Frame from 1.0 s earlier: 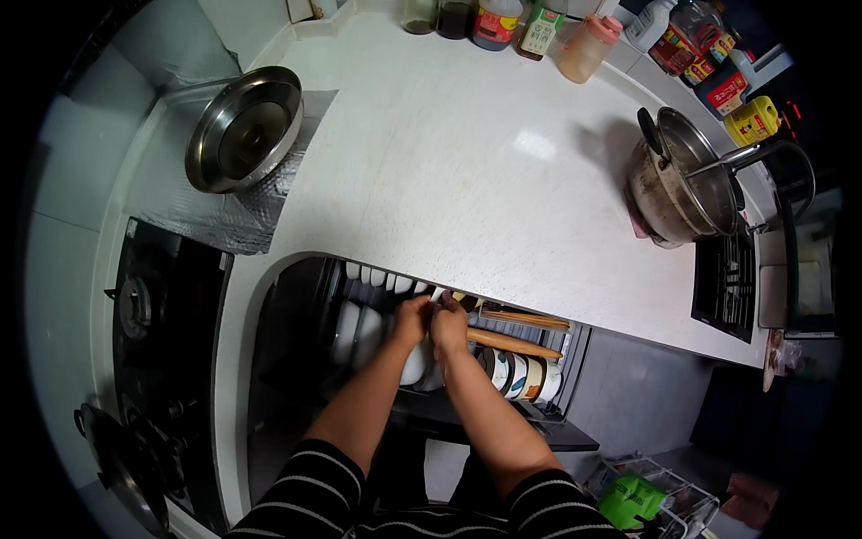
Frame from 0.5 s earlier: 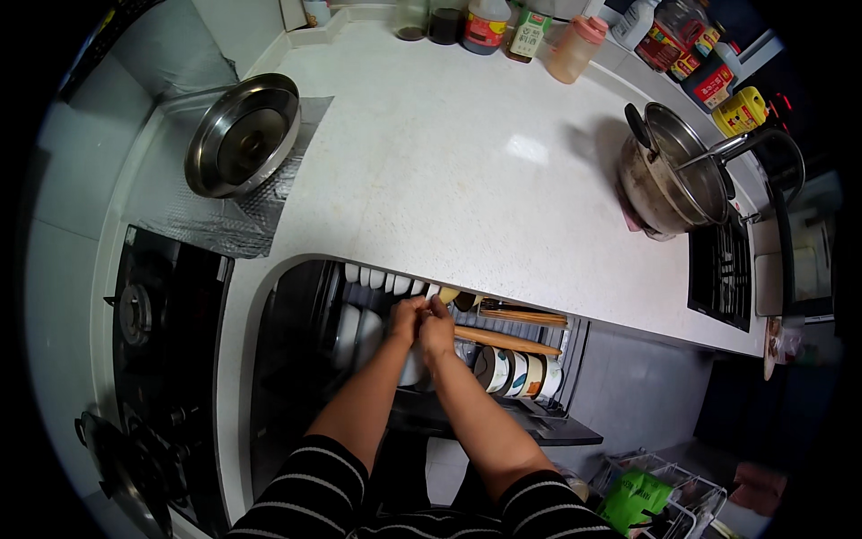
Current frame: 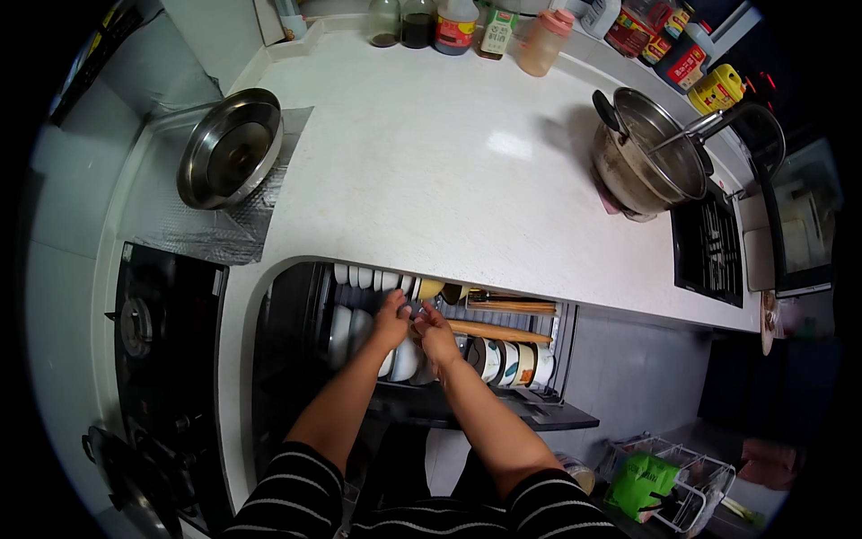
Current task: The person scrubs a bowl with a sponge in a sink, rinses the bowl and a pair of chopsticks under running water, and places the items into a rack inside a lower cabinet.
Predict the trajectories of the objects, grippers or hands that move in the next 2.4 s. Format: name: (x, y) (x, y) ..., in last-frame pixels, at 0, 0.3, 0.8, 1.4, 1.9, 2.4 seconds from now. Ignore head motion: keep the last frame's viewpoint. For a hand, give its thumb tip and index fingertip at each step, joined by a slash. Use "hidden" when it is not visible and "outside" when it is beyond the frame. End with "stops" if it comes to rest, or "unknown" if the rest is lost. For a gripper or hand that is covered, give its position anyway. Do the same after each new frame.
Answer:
pull-out dish rack drawer: (442, 345) (442, 345) (446, 346) (458, 293) hidden hidden
left hand: (405, 307)/(401, 295) (385, 410)/(384, 402) (380, 394)/(380, 392) (390, 289)/(390, 291) (384, 257)/(389, 257) (447, 288)/(447, 287)
right hand: (415, 319)/(420, 305) (457, 403)/(452, 399) (494, 411)/(487, 408) (511, 314)/(507, 307) (513, 296)/(514, 289) (563, 310)/(554, 304)

